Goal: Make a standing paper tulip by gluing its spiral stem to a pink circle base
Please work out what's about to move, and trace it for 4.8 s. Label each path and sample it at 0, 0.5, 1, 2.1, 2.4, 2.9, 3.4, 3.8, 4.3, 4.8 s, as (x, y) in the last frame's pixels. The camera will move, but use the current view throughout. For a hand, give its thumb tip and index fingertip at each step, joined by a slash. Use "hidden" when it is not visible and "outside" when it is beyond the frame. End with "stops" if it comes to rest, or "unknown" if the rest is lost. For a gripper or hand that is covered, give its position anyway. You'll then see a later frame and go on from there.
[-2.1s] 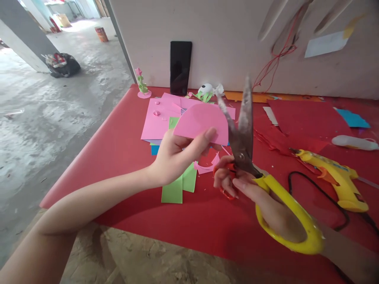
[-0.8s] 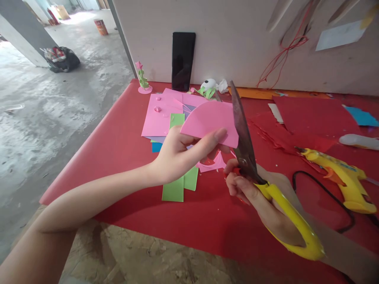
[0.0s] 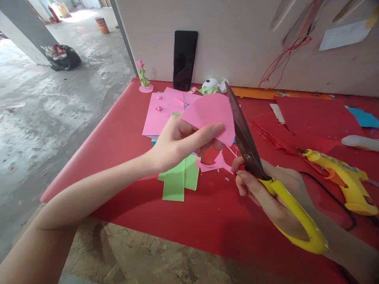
folded pink paper semicircle: (210, 114) (205, 112) (209, 121) (211, 119) (209, 116) (212, 128) (208, 131) (206, 135) stops
large scissors with yellow and red handles: (259, 174) (258, 171) (251, 168) (257, 167) (257, 167) (253, 168) (254, 173) (259, 172) (252, 169) (251, 172)
left hand: (241, 123)/(200, 158) (225, 130)/(189, 149) (228, 137)/(191, 157) (222, 127)/(194, 148) (217, 124)/(188, 143) (213, 136)/(181, 145) (207, 139)/(179, 145) (203, 144)/(176, 148) stops
right hand: (236, 170)/(232, 174) (236, 166)/(236, 174) (228, 168)/(222, 170) (236, 165)/(231, 169) (235, 163)/(232, 170) (230, 166)/(224, 170) (232, 170)/(226, 177) (236, 166)/(232, 176) (230, 173)/(221, 173) (231, 172)/(227, 177)

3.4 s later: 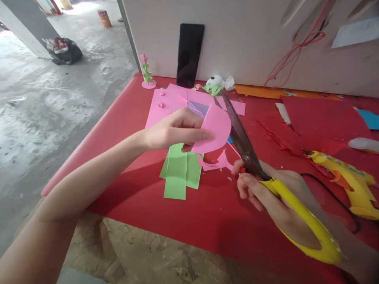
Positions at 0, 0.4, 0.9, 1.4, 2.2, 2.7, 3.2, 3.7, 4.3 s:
folded pink paper semicircle: (214, 129) (212, 133) (212, 134) (211, 135) (213, 140) (228, 182) (238, 165) (226, 127) (226, 130)
large scissors with yellow and red handles: (260, 174) (266, 172) (257, 169) (256, 173) (261, 172) (305, 142) (327, 145) (288, 161) (256, 175)
left hand: (212, 137)/(183, 143) (208, 142)/(179, 145) (210, 141)/(181, 146) (208, 140)/(180, 143) (208, 144)/(179, 143) (226, 187)/(198, 181) (247, 170)/(231, 185) (238, 122)/(227, 144) (237, 123)/(225, 145)
right hand: (237, 170)/(229, 177) (241, 166)/(237, 176) (235, 172)/(224, 172) (236, 171)/(230, 177) (236, 168)/(232, 177) (242, 165)/(256, 157) (247, 162)/(263, 150) unknown

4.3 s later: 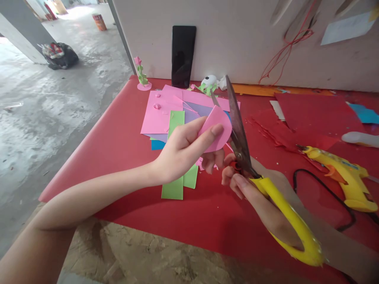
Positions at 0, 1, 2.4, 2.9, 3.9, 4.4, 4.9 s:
left hand: (227, 122)/(217, 144) (222, 117)/(214, 141) (225, 121)/(213, 146) (234, 124)/(216, 151) (232, 124)/(215, 154) (235, 123)/(216, 153) (232, 124)/(215, 154)
right hand: (228, 170)/(217, 168) (223, 171)/(220, 174) (231, 171)/(224, 173) unknown

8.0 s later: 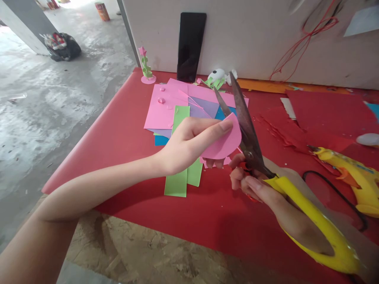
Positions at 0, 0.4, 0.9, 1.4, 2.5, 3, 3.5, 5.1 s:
folded pink paper semicircle: (225, 140) (225, 140) (225, 140) (225, 120) (242, 160) (230, 129) (217, 111) (223, 128)
large scissors with yellow and red handles: (262, 170) (261, 171) (261, 168) (268, 166) hidden (321, 139) hidden (263, 180)
left hand: (238, 119)/(221, 160) (235, 122)/(221, 160) (238, 120)/(217, 159) (230, 102)/(216, 141) (252, 160)/(228, 176) (254, 132)/(228, 169) (249, 108)/(237, 154) (270, 129)/(230, 158)
right hand: (240, 175)/(232, 177) (240, 170)/(231, 174) (239, 165)/(234, 173) (239, 166)/(231, 166) unknown

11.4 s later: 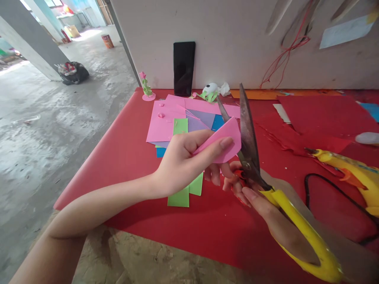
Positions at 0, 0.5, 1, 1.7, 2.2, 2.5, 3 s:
folded pink paper semicircle: (223, 142) (226, 145) (226, 145) (222, 144) (218, 142) (215, 139) (226, 138)
large scissors with yellow and red handles: (258, 181) (257, 183) (257, 183) (255, 181) (253, 179) (252, 176) (261, 156)
left hand: (242, 137)/(219, 163) (248, 141)/(228, 167) (246, 142)/(225, 166) (247, 140)/(216, 167) (245, 137)/(209, 164) (235, 135)/(205, 159) (241, 138)/(218, 166)
right hand: (236, 180)/(219, 177) (236, 180)/(229, 187) (234, 182)/(228, 188) (234, 181)/(227, 183) (233, 180)/(227, 181) (234, 175)/(229, 183) (240, 159)/(241, 182)

